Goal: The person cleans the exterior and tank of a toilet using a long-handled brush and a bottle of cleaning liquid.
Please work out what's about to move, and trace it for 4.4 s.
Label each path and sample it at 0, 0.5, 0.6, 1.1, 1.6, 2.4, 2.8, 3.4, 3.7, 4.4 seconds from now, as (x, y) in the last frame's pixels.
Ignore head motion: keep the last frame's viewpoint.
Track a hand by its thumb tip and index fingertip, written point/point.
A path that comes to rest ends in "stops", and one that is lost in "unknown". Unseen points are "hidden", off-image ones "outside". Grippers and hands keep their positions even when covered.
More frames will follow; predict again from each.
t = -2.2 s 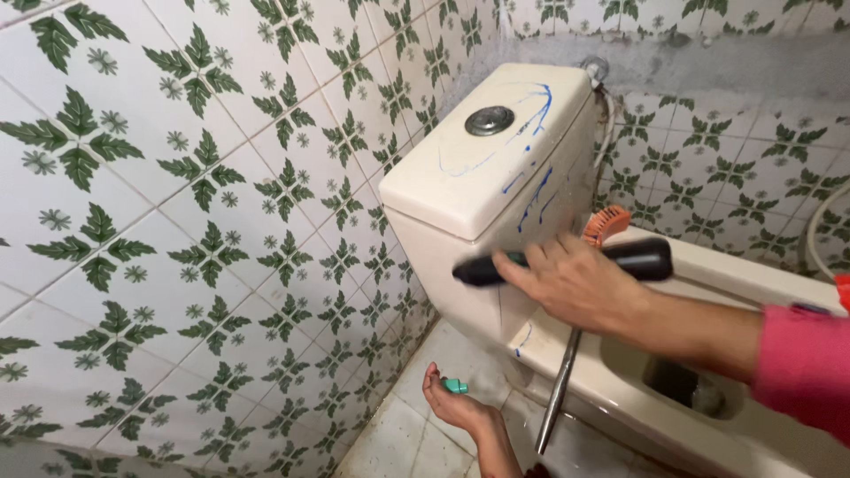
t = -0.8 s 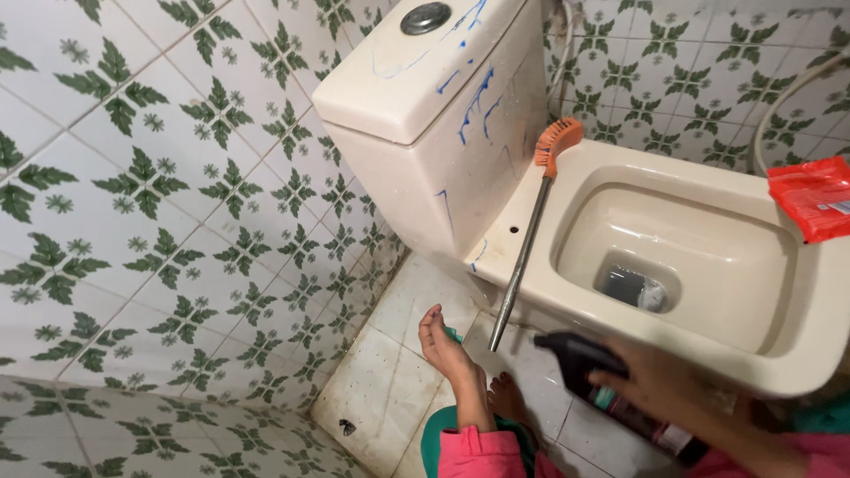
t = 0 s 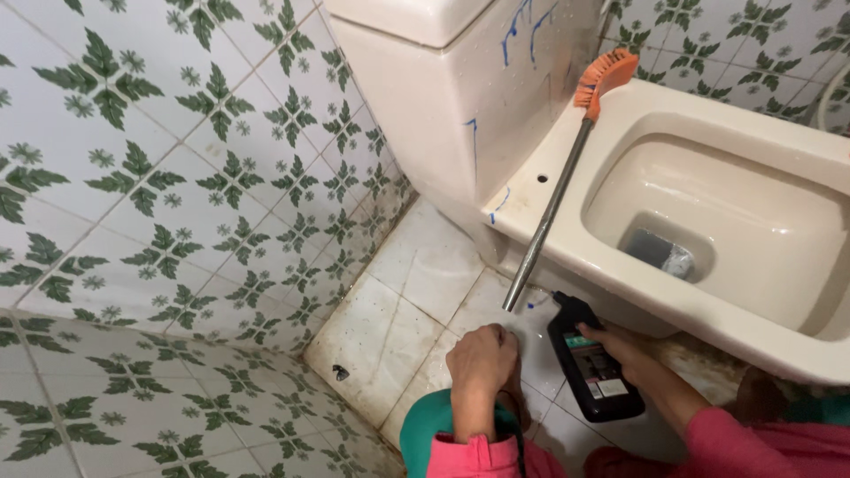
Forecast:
black cleaner bottle: (594, 365) (607, 376) (601, 369) (567, 339) (581, 325) (833, 368) outside outside outside outside
green bottle cap: hidden hidden hidden hidden hidden (698, 301) outside outside outside outside
left hand: (509, 335)/(504, 342) (491, 332)/(484, 342) (485, 328)/(482, 334) (484, 316)/(482, 324) (486, 309)/(483, 318) (684, 323)/(656, 264) outside/(831, 226) outside outside outside
right hand: (579, 327)/(576, 342) (603, 337)/(628, 336) (587, 338)/(610, 330) (560, 315)/(587, 309) (577, 321)/(600, 304) (778, 361)/(798, 309) outside outside outside outside

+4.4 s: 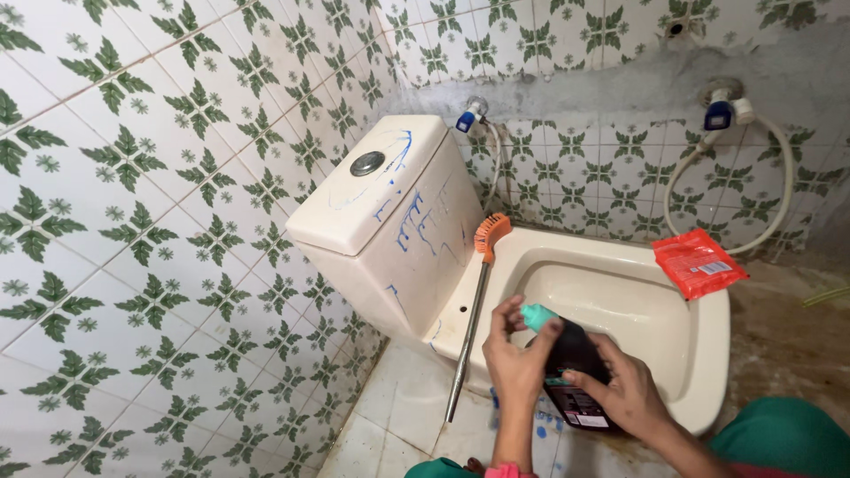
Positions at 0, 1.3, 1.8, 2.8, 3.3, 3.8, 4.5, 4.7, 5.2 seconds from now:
black cleaner bottle: (579, 374) (371, 368) (389, 429) (296, 475) (296, 475) hidden hidden hidden hidden
green bottle cap: (538, 317) (342, 340) (381, 430) outside outside hidden hidden hidden hidden
long-handled orange brush: (474, 313) (474, 313) (474, 313) (437, 330) (449, 150) (446, 135) (450, 176) (475, 147) (451, 176)
left hand: (554, 326)/(522, 305) (360, 347)/(336, 319) (391, 432)/(383, 420) (358, 374)/(364, 377) (444, 352)/(433, 332) (402, 350)/(392, 333) (376, 335)/(355, 319) (370, 299)/(342, 280) (352, 267)/(324, 243)
right hand: (571, 377)/(582, 338) (385, 377)/(384, 348) (386, 413)/(381, 395) (432, 362)/(426, 372) (490, 201)/(494, 179) (496, 154)/(476, 136) (504, 194)/(491, 170) (508, 178)/(496, 145) (498, 191)/(493, 167)

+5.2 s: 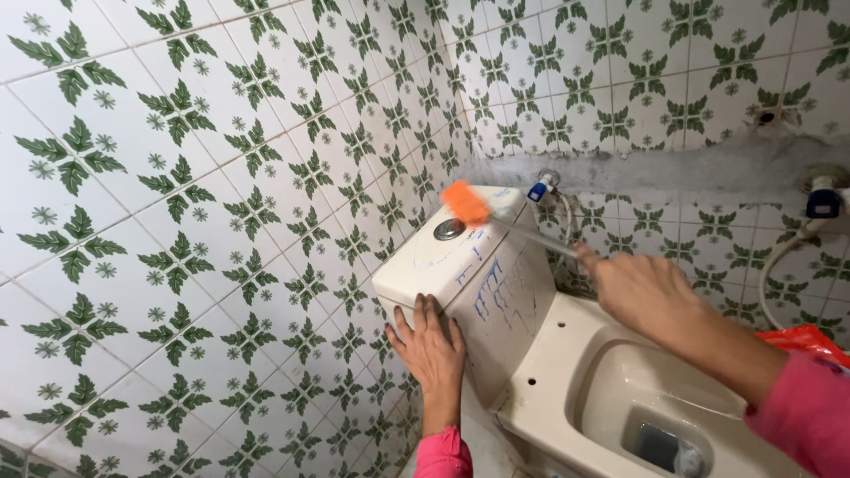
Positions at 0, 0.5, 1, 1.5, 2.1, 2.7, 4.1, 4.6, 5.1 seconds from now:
long-handled orange brush: (542, 240) (533, 199) (512, 207) (471, 233) (517, 204) (495, 216) (526, 220) (547, 215) (559, 220)
right hand: (606, 261)/(598, 237) (584, 233)/(567, 213) (540, 229)/(537, 225) (522, 252)/(506, 235) (534, 226)/(541, 224) (541, 229)/(530, 221) (580, 242)/(567, 227) (596, 241)/(588, 224) (605, 247)/(600, 227)

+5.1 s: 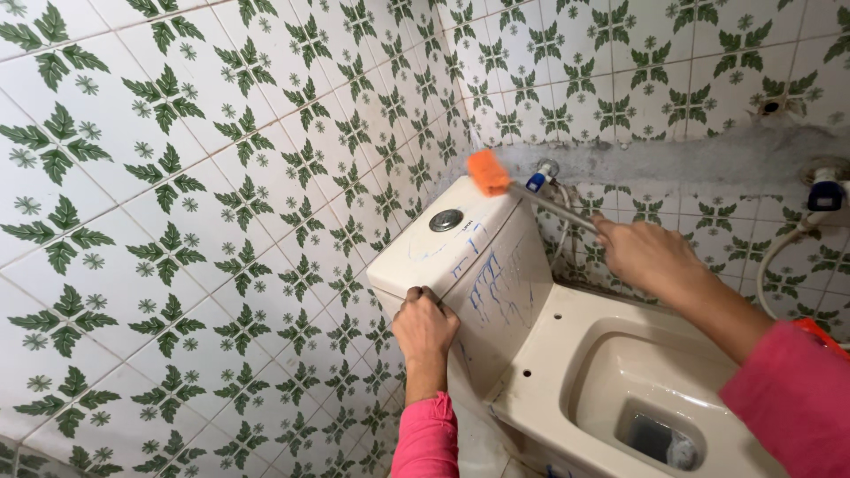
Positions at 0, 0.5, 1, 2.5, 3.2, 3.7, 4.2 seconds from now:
long-handled orange brush: (558, 210) (544, 216) (567, 234) (567, 291) (573, 313) (571, 303) (578, 292)
right hand: (604, 238)/(599, 217) (596, 250)/(587, 231) (613, 281)/(608, 256) (622, 366)/(621, 331) (611, 373)/(615, 341) (610, 363)/(612, 333) (617, 364)/(619, 340)

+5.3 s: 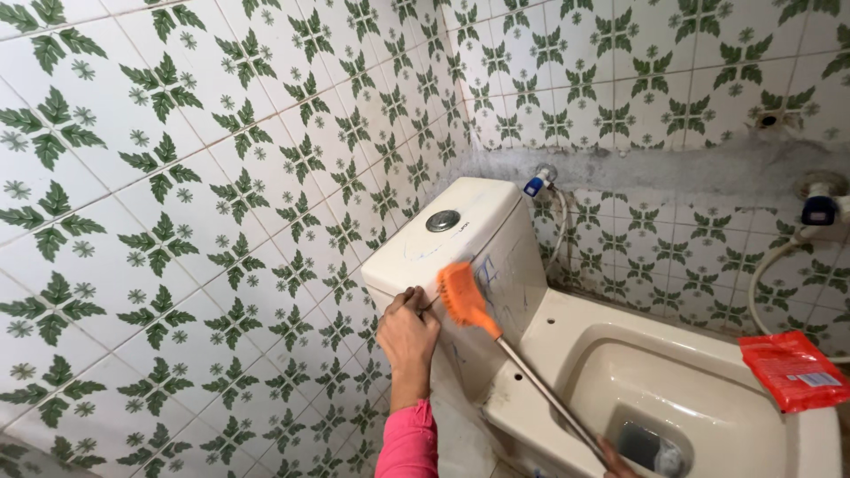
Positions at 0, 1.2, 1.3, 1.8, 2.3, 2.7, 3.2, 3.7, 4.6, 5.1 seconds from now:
long-handled orange brush: (538, 382) (550, 323) (538, 343) (544, 316) (561, 304) (556, 311) (538, 373) (551, 344) (536, 379) (498, 290)
left hand: (421, 307)/(419, 290) (421, 312)/(418, 290) (421, 314)/(419, 290) (421, 317)/(416, 289) (421, 318)/(416, 291) (420, 319)/(417, 292) (408, 354)/(388, 323) (407, 364)/(388, 338) (421, 365)/(404, 339) (445, 353)/(418, 320)
right hand: (606, 431)/(602, 400) (608, 414)/(604, 373) (614, 430)/(605, 384) (632, 404)/(619, 357) (644, 393)/(631, 351) (645, 402)/(632, 358) (619, 452)/(611, 415) (627, 433)/(619, 398) (620, 435)/(618, 392) (584, 342)/(565, 302)

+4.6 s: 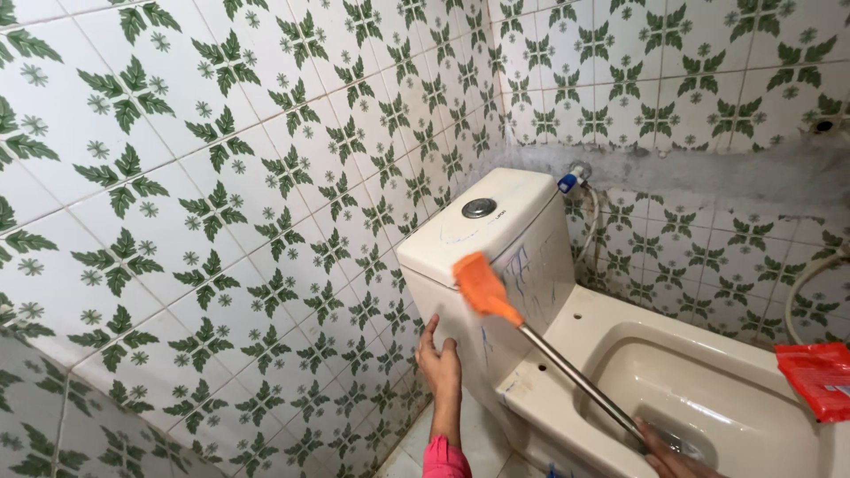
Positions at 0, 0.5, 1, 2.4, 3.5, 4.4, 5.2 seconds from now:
long-handled orange brush: (564, 366) (535, 275) (521, 248) (485, 255) (527, 277) (468, 255) (538, 249)
left hand: (451, 344)/(435, 318) (476, 334)/(450, 301) (454, 302)/(438, 300) (450, 296)/(442, 297) stops
right hand: (647, 426)/(648, 384) (620, 329)/(602, 290) (584, 290)/(574, 267) (546, 280)/(540, 263) (613, 325)/(606, 296) (515, 282)/(507, 261) (608, 301)/(600, 276)

